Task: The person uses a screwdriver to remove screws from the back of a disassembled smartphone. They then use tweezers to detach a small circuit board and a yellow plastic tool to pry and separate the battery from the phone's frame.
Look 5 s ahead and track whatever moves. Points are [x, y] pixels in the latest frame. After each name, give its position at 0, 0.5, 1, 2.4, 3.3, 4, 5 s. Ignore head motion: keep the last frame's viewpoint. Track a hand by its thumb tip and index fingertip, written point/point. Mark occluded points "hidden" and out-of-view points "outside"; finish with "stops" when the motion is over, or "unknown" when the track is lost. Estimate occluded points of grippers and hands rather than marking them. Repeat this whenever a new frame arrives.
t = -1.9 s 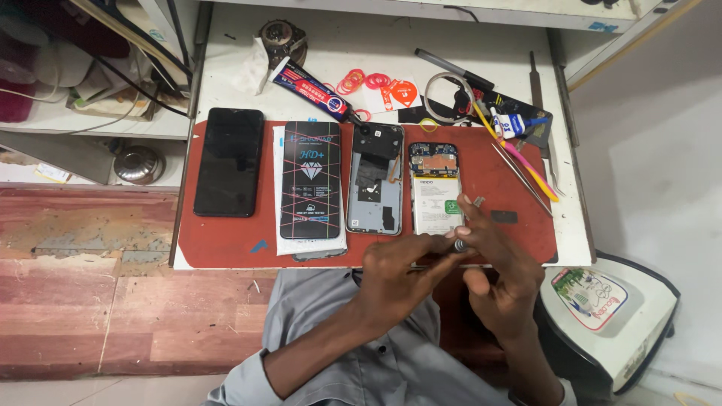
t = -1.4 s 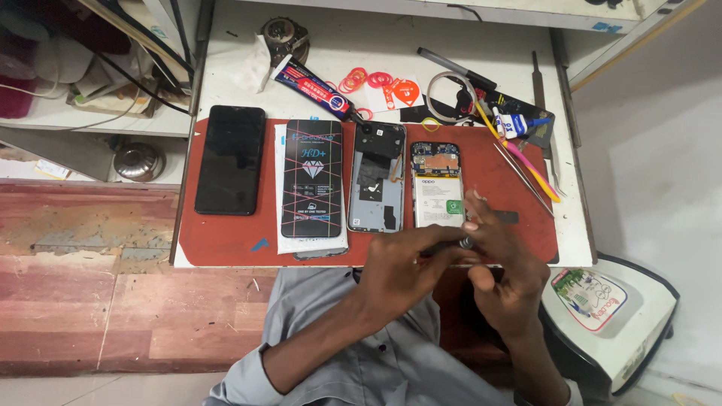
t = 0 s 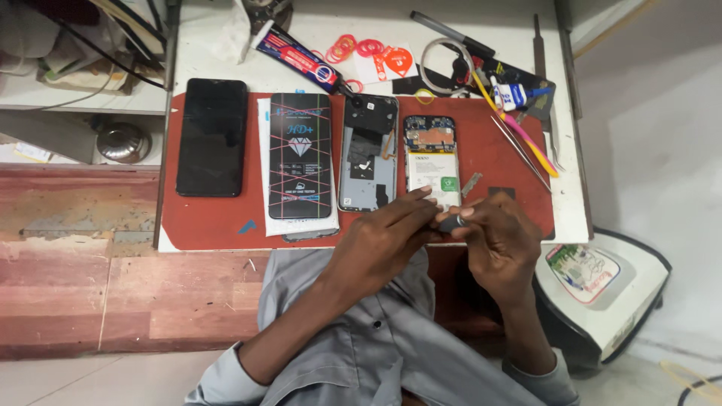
grey precision screwdriver: [451, 223] [457, 235] [457, 223] [446, 222] [456, 220] [469, 214] [486, 204]
left hand: [425, 235]/[435, 207] [436, 239]/[464, 214] [460, 230]/[469, 205] [425, 245]/[431, 214] [430, 242]/[430, 215] [431, 241]/[434, 221] [424, 228]/[430, 207]
right hand: [460, 220]/[467, 209] [474, 263]/[448, 220] [489, 260]/[458, 203] [458, 219]/[455, 200] [464, 220]/[480, 193] [464, 221]/[493, 174] [478, 211]/[518, 164]

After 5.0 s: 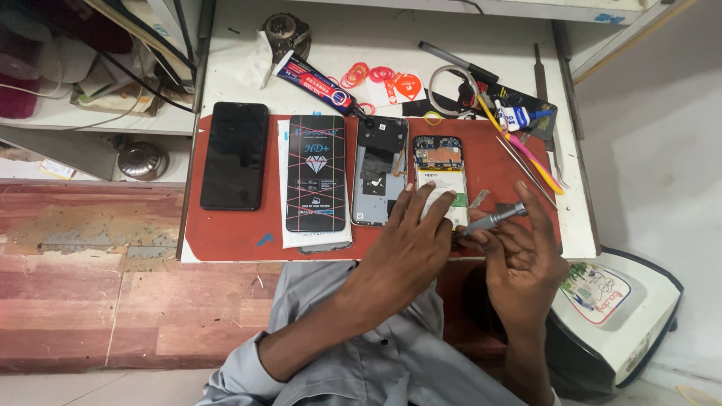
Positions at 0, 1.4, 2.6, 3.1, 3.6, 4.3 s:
grey precision screwdriver: [493, 220] [490, 217] [440, 221] [433, 226] [442, 223] hidden
left hand: [434, 243]/[439, 223] [370, 204]/[371, 186] [410, 239]/[431, 202] [418, 228]/[439, 209] [444, 230]/[440, 207] [449, 258]/[451, 201]
right hand: [486, 227]/[523, 183] [486, 225]/[518, 178] [430, 231]/[445, 200] [444, 248]/[435, 209] [462, 248]/[442, 203] [464, 235]/[447, 204]

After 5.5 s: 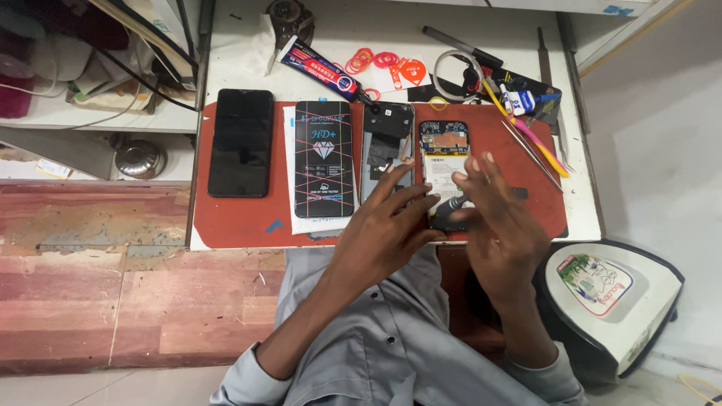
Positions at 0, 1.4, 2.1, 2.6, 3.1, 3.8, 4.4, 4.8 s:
grey precision screwdriver: [449, 208] [449, 211] [482, 199] [486, 191] [483, 191] [483, 190] [485, 191] [475, 196]
left hand: [438, 240]/[435, 198] [432, 227]/[433, 212] [437, 228]/[434, 216] [437, 218]/[432, 206] [428, 217]/[426, 203] [431, 215]/[427, 200] [422, 208]/[420, 195] [423, 226]/[423, 200]
right hand: [478, 202]/[461, 173] [472, 207]/[457, 180] [481, 203]/[517, 160] [481, 197]/[522, 153] [475, 197]/[516, 154] [476, 196]/[517, 151] [480, 196]/[519, 157] [473, 199]/[504, 161]

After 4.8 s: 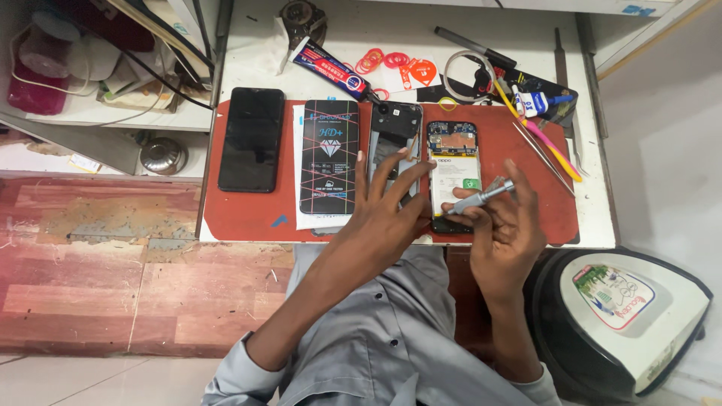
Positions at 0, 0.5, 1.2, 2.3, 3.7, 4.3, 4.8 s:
grey precision screwdriver: [478, 198] [451, 212] [464, 203] [488, 195] [474, 210] [447, 221] [445, 220]
left hand: [424, 227]/[425, 201] [425, 231]/[427, 212] [426, 231]/[427, 210] [428, 221]/[429, 203] [429, 242]/[433, 220] [438, 244]/[437, 222] [431, 238]/[432, 217]
right hand: [476, 201]/[509, 162] [471, 210]/[459, 185] [464, 210]/[484, 169] [476, 202]/[526, 160] [471, 213]/[501, 173] [439, 224]/[443, 204] [470, 218]/[447, 198]

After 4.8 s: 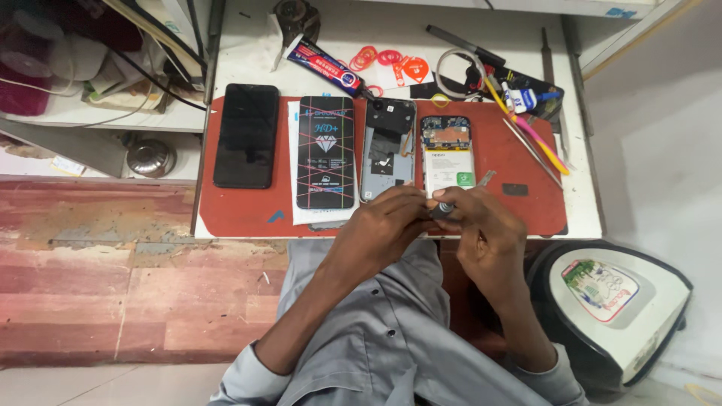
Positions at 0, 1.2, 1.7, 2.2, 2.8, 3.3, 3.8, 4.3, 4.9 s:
grey precision screwdriver: [442, 210] [449, 211] [460, 211] [457, 208] [454, 214] [492, 201] [474, 195] [522, 188] [535, 182]
left hand: [429, 228]/[430, 208] [440, 233]/[440, 192] [438, 230]/[435, 208] [430, 229]/[435, 215] [433, 233]/[433, 209] [423, 228]/[431, 217] [427, 230]/[429, 218] [434, 221]/[426, 214] [421, 221]/[421, 207]
right hand: [467, 208]/[445, 187] [468, 209]/[459, 186] [494, 204]/[472, 176] [472, 206]/[469, 176] [491, 211]/[464, 178] [488, 205]/[531, 167] [472, 200]/[503, 156] [516, 190]/[563, 152] [529, 184]/[578, 151]

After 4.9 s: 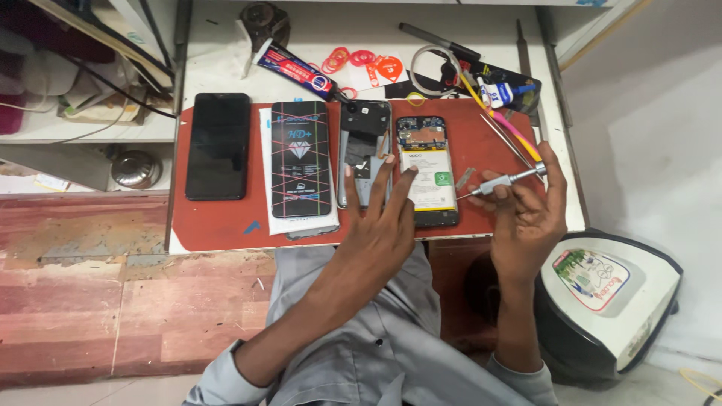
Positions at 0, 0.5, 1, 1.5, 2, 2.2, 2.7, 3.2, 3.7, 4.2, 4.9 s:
grey precision screwdriver: [505, 180] [510, 182] [510, 182] [515, 183] [511, 182] [510, 182] [509, 182] [499, 165] stops
left hand: [392, 226]/[391, 213] [376, 204]/[378, 184] [371, 188]/[368, 172] [448, 232]/[449, 208] [433, 228]/[444, 194] [433, 232]/[443, 185] [439, 231]/[441, 188] [430, 239]/[441, 196] [436, 229]/[444, 200] [419, 233]/[434, 205] [426, 234]/[447, 206]
right hand: [499, 184]/[547, 147] [505, 183]/[550, 147] [505, 184]/[551, 147] [510, 184]/[557, 150] [505, 181]/[553, 151] [503, 183]/[552, 150] [503, 182]/[552, 149] [492, 162]/[524, 120] [492, 162]/[524, 123] [490, 162]/[522, 123] [490, 167]/[534, 124]

